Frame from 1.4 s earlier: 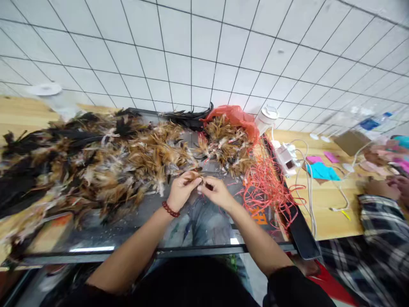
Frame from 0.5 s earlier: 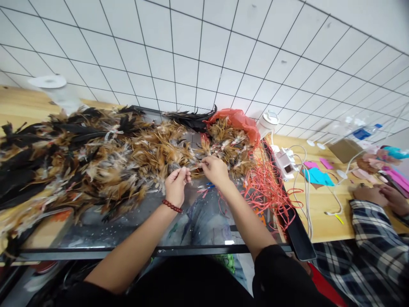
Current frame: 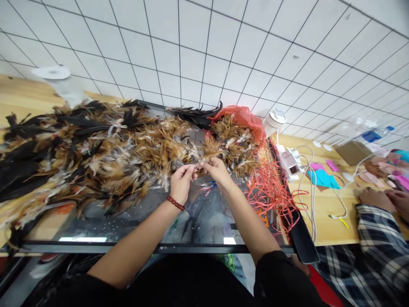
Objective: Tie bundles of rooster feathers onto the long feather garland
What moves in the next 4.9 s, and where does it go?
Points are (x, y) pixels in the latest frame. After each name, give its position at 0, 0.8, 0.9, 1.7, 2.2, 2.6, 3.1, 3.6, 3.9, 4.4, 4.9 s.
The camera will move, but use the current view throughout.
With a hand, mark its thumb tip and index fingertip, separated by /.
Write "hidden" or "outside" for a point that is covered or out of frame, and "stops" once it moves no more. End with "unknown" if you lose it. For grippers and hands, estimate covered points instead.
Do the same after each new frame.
blue thread snips: (208, 186) (208, 186) (208, 186) (218, 174) (212, 171) (212, 174) (214, 172) (215, 174) (218, 172) (224, 167) (224, 167)
brown feather bundle: (196, 167) (197, 165) (196, 164) (198, 165) (200, 166) (198, 167) (198, 166) (198, 167) (204, 167) (209, 170) (210, 171)
left hand: (196, 167)/(196, 168) (203, 172)/(197, 173) (204, 173)/(198, 172) (201, 170)/(196, 172) (204, 171)/(202, 174) (207, 175)/(205, 176) (204, 172)/(202, 172) (205, 173)/(203, 174) (209, 178)/(203, 178) (213, 186)/(206, 185) (213, 183)/(208, 183)
right hand: (200, 162)/(202, 166) (201, 173)/(203, 173) (202, 172)/(203, 173) (222, 176)/(220, 173) (215, 174)/(212, 166) (212, 176)/(210, 174) (217, 175)/(215, 172) (217, 176)/(217, 174) (211, 178)/(210, 174) (209, 179)/(211, 179) (211, 176)/(211, 178)

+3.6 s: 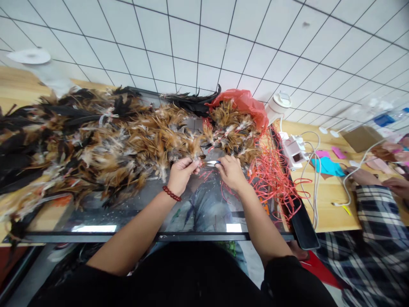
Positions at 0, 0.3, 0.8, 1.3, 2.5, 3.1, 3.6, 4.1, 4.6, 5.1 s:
blue thread snips: (213, 164) (216, 161) (221, 156) stops
brown feather bundle: (195, 156) (201, 156) (206, 160) (207, 161) (210, 158) (207, 158) (204, 158) (204, 157) (206, 160) (220, 150)
left hand: (202, 162)/(200, 163) (206, 168)/(201, 168) (211, 176)/(203, 175) (211, 173)/(205, 173) (207, 172)/(209, 176) (209, 171)/(205, 175) (209, 172)/(204, 173) (209, 171)/(206, 174) (208, 172)/(201, 174) (209, 171)/(205, 167)
right hand: (216, 165)/(216, 163) (209, 167)/(208, 164) (206, 169)/(209, 169) (208, 166)/(209, 167) (209, 166)/(210, 171) (207, 166)/(210, 169) (206, 166)/(207, 170) (207, 165)/(211, 170) (203, 169)/(210, 174) (214, 156)/(212, 157)

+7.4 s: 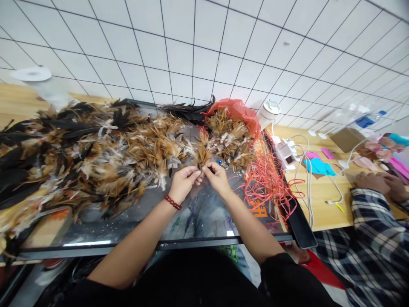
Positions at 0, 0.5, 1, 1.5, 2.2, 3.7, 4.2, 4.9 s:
brown feather bundle: (203, 157) (201, 157) (198, 160) (191, 157) (206, 157) (208, 160) (203, 157) (200, 163)
right hand: (202, 167)/(203, 170) (202, 168)/(203, 170) (208, 164)/(209, 162) (198, 172)/(197, 173) (206, 165)/(209, 172) (207, 165)/(209, 173) (203, 169)/(203, 170) (204, 168)/(209, 166)

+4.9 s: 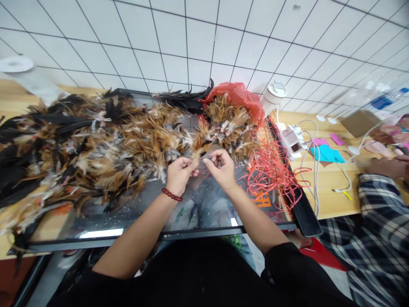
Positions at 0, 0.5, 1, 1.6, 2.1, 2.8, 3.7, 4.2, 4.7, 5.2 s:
brown feather bundle: (199, 153) (197, 147) (203, 147) (203, 149) (204, 152) (195, 154) (202, 147) (198, 145) (193, 150) (189, 153)
left hand: (202, 162)/(195, 164) (199, 159)/(193, 162) (206, 165)/(203, 167) (201, 162)/(195, 160) (206, 168)/(201, 172) (195, 159)/(189, 159) (204, 165)/(201, 165) (202, 163)/(198, 162) (202, 163)/(196, 162) (203, 163)/(196, 169)
right hand: (204, 159)/(209, 157) (215, 150)/(214, 150) (200, 159)/(207, 165) (206, 157)/(211, 158) (202, 159)/(206, 160) (199, 166)/(205, 166) (205, 157)/(207, 157) (198, 164)/(200, 160) (199, 165)/(201, 168) (199, 165)/(199, 172)

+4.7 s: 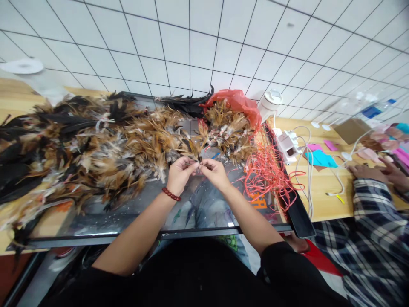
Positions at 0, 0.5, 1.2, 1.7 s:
brown feather bundle: (193, 152) (188, 154) (188, 153) (233, 133)
right hand: (198, 166)/(200, 170) (198, 167)/(198, 173) (198, 167)/(199, 173) (235, 133)/(236, 143)

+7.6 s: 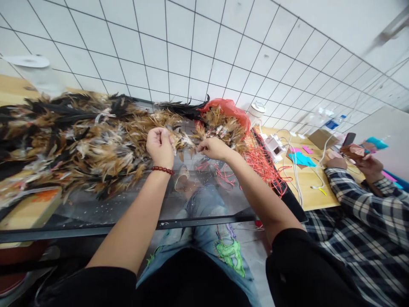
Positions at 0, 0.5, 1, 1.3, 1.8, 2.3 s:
right hand: (203, 152)/(196, 153) (208, 164)/(201, 163) (221, 169)/(219, 168) (218, 164)/(212, 161) (217, 165)/(212, 162) (215, 165)/(210, 164)

